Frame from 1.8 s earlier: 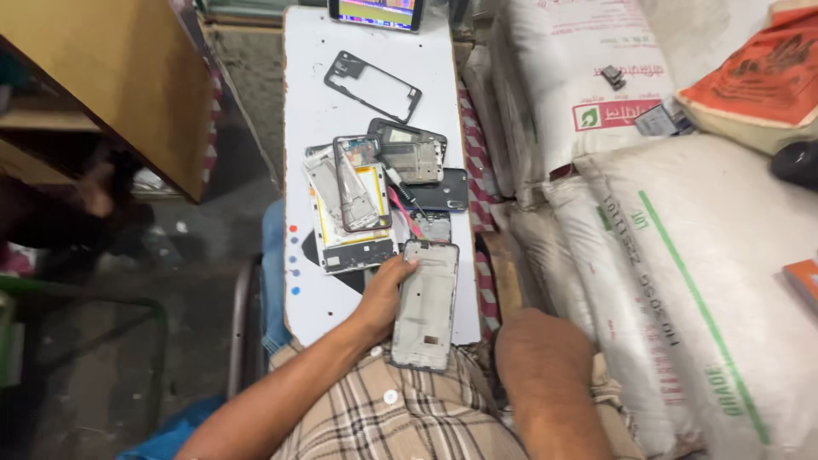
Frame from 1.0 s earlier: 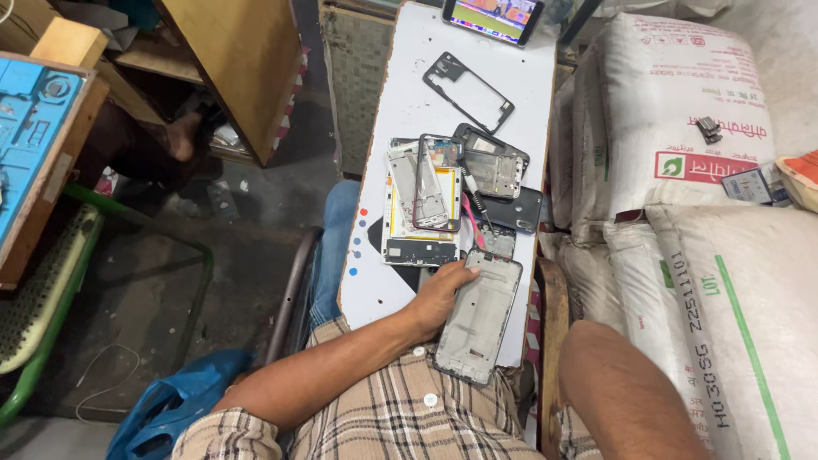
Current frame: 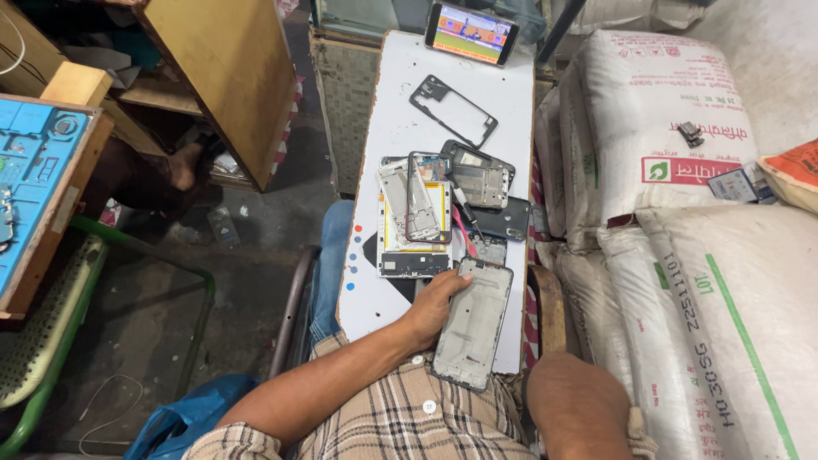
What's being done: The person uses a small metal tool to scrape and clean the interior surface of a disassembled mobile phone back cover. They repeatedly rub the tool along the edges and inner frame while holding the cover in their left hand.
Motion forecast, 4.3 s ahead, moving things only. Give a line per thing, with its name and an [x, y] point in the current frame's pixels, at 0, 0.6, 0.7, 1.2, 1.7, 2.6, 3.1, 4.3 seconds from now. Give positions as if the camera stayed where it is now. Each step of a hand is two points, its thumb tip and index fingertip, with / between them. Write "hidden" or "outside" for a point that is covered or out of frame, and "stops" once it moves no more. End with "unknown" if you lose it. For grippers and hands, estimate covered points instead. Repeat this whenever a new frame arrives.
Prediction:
gray phone cover frame: [473, 322] [472, 317] [473, 317] [474, 320] [477, 324] [476, 321] [467, 312] [477, 303]
small metal scraping tool: hidden hidden hidden hidden [498, 287] [502, 287] [532, 283] [542, 267]
left hand: [469, 278]/[490, 282] [464, 275]/[485, 272] [466, 274]/[486, 270] [469, 278]/[488, 279] [472, 281]/[485, 284] [458, 265]/[484, 269] [433, 247]/[485, 246] [440, 254]/[487, 242]
right hand: [554, 385]/[555, 392] [481, 291]/[489, 286] [487, 281]/[489, 266] [482, 285]/[481, 275] [480, 293]/[483, 278] [484, 289]/[488, 278] [514, 279]/[519, 274] [534, 274]/[541, 260]

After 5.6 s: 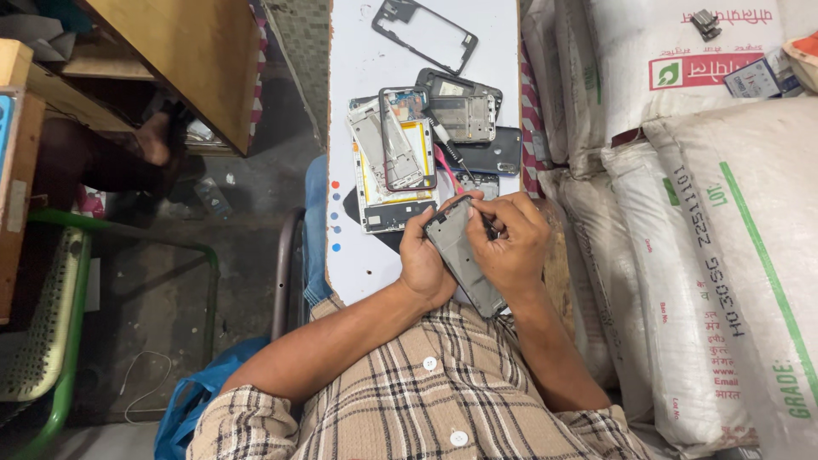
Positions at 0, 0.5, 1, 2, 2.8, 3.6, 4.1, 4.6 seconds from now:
small metal scraping tool: [487, 222] [482, 226] [480, 226] [487, 198] [495, 197] [472, 212] [468, 220] [467, 221]
left hand: [429, 209]/[477, 194] [427, 206]/[476, 194] [428, 209]/[476, 198] [441, 191]/[472, 187] [438, 185]/[478, 182] [427, 181]/[474, 185] stops
right hand: [472, 210]/[477, 201] [468, 215]/[472, 202] [465, 220]/[467, 208] [471, 192]/[476, 178] [477, 192]/[480, 177] [462, 209]/[466, 197] [453, 217]/[455, 205] [453, 218]/[455, 206]

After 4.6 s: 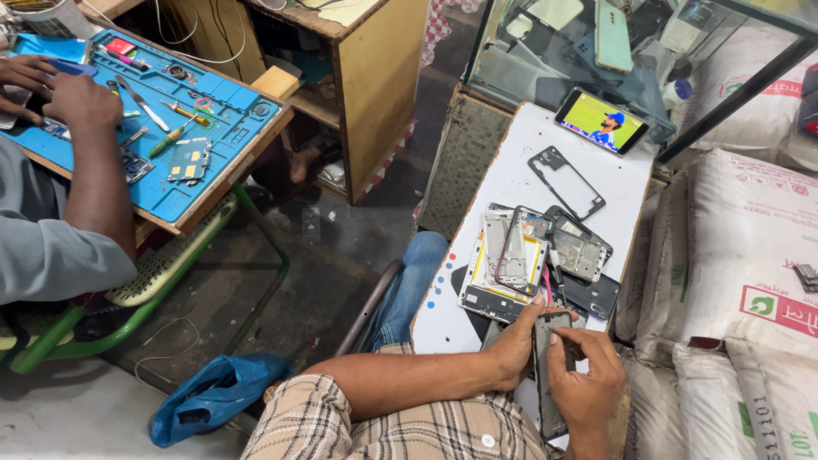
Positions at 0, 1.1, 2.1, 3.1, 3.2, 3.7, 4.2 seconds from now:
small metal scraping tool: [567, 346] [558, 358] [546, 358] stops
left hand: [536, 297]/[572, 321] [529, 317]/[569, 331] [532, 316]/[570, 329] [526, 308]/[569, 331] stops
right hand: [555, 337]/[561, 328] [550, 347]/[557, 341] [535, 346]/[543, 339] stops

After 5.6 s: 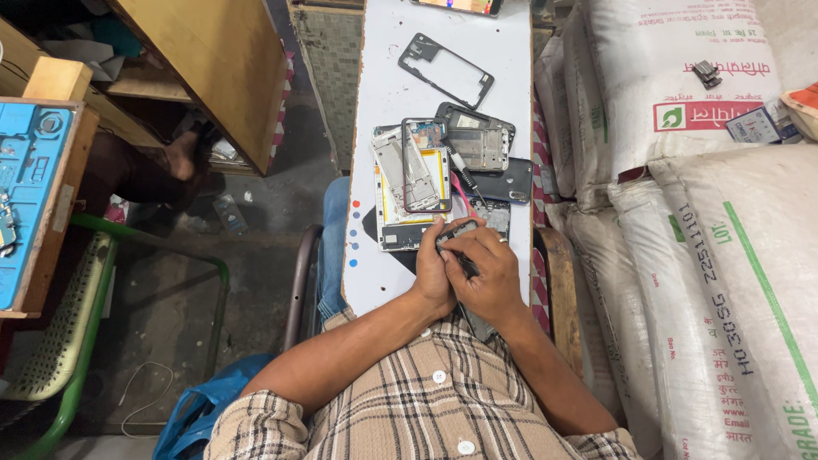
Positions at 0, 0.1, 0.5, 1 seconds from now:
small metal scraping tool: [465, 263] [465, 264] [466, 264] [468, 282]
right hand: [447, 254]/[449, 243] [446, 255]/[449, 244] [446, 254]/[447, 244] [453, 271]/[452, 264]

